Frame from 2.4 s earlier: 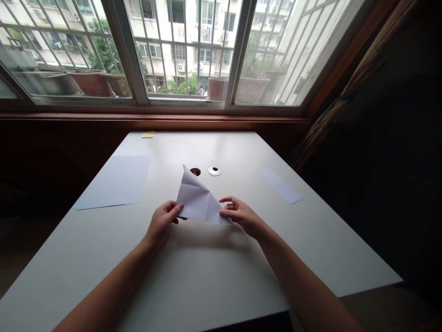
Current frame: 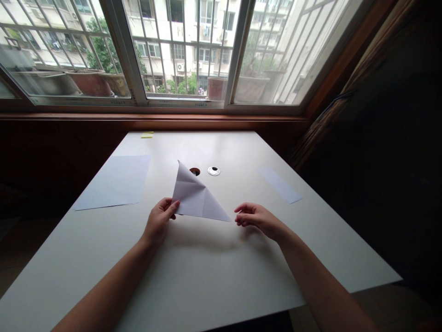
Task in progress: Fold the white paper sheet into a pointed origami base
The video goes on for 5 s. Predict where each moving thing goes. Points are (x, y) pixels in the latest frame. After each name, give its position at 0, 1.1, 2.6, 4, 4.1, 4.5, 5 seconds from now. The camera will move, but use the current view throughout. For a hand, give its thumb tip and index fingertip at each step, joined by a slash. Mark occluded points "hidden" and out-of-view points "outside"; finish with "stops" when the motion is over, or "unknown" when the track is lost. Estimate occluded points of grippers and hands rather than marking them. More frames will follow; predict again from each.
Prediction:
white paper folded into a triangle: (195, 198) (216, 239) (202, 225) (193, 232) stops
left hand: (180, 203)/(178, 205) (199, 227)/(196, 231) (185, 206)/(183, 212) (187, 209)/(186, 204) stops
right hand: (238, 216)/(236, 213) (222, 228)/(212, 206) (225, 196)/(226, 185) (198, 211)/(195, 209) (199, 211)/(195, 207) (200, 210)/(194, 206) (199, 210)/(192, 205)

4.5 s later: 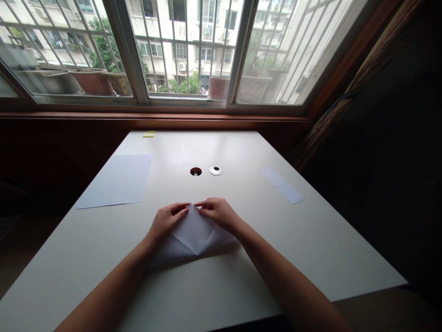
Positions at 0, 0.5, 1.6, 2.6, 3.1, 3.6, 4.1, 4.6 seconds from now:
white paper folded into a triangle: (195, 232) (195, 233) (203, 225) (209, 220) (208, 221) (209, 220) (211, 222) (213, 223)
left hand: (188, 210)/(190, 206) (188, 210)/(190, 206) (187, 214)/(190, 201) (208, 239)/(211, 218) (207, 241)/(211, 219) stops
right hand: (201, 211)/(195, 206) (200, 210)/(193, 205) (209, 204)/(204, 199) (214, 199)/(212, 197) (214, 230)/(207, 222) (217, 247)/(207, 235) (239, 249)/(227, 236) (260, 253)/(248, 238)

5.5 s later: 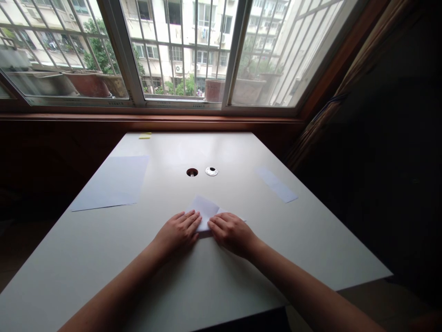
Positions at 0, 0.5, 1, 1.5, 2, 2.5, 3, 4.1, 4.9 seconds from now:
white paper folded into a triangle: (204, 218) (205, 203) (212, 194) (207, 200) (211, 212) (210, 213) (209, 226) (200, 235) (200, 236)
left hand: (197, 233)/(203, 220) (185, 217)/(188, 204) (174, 204)/(181, 202) (181, 209)/(183, 211) (186, 212)/(186, 216) (187, 213)/(185, 219) (186, 213)/(184, 220) (182, 213)/(181, 216) (180, 216)/(181, 211)
right hand: (214, 229)/(209, 227) (221, 210)/(216, 210) (224, 198)/(221, 198) (217, 204)/(214, 203) (214, 205)/(212, 202) (213, 207)/(210, 204) (215, 206)/(219, 193) (202, 240)/(192, 230) (201, 239)/(192, 229)

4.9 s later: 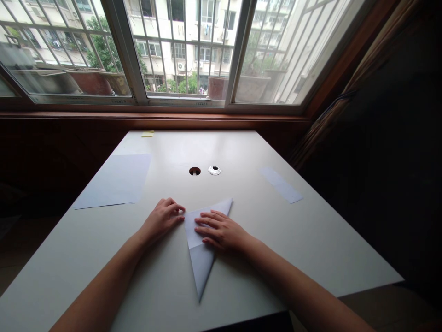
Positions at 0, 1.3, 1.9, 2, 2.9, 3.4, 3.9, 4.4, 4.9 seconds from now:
white paper folded into a triangle: (204, 238) (213, 215) (213, 215) (213, 214) (216, 214) (216, 216) (214, 219) (208, 224) (208, 223)
left hand: (183, 217)/(185, 212) (204, 244)/(216, 235) (204, 243)/(215, 228) (204, 242)/(214, 228) (204, 244)/(215, 229) (204, 243)/(215, 230) (202, 236)/(211, 228) (197, 230)/(203, 219) (196, 233)/(202, 222)
right hand: (205, 241)/(196, 230) (214, 215)/(210, 205) (215, 217)/(213, 204) (218, 216)/(217, 204) (263, 205)/(258, 193) (229, 229)/(218, 220) (233, 238)/(219, 228) (224, 233)/(214, 225) (219, 208)/(222, 198)

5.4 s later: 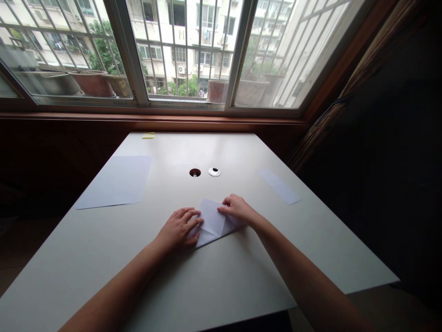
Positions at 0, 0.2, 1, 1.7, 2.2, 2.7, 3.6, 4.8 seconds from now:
white paper folded into a triangle: (210, 223) (209, 221) (199, 236) (203, 242) (200, 232) (199, 234) (211, 222) (219, 219)
left hand: (196, 233)/(205, 222) (196, 227)/(202, 213) (188, 213)/(189, 207) (191, 218)/(193, 213) (184, 211)/(185, 209) (182, 212)/(186, 210) (200, 234)/(207, 223) (216, 259)/(232, 247)
right hand: (219, 208)/(223, 208) (217, 206)/(220, 207) (209, 212)/(207, 209) (207, 213)/(205, 211) (199, 231)/(195, 215) (202, 242)/(195, 220) (215, 241)/(212, 212) unknown

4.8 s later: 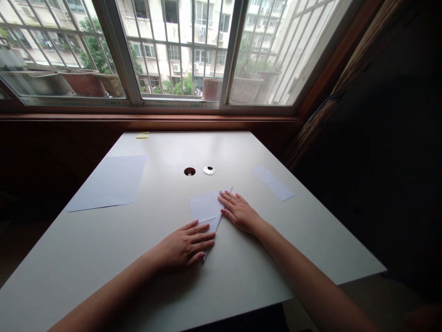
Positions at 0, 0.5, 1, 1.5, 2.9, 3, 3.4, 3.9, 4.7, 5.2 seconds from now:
left hand: (203, 256)/(219, 243) (194, 277)/(216, 263) (202, 262)/(218, 246) (208, 249)/(219, 233) (199, 264)/(213, 248) (206, 257)/(216, 238) (204, 248)/(214, 232) (202, 248)/(212, 236) (182, 274)/(199, 263) (185, 235)/(197, 220)

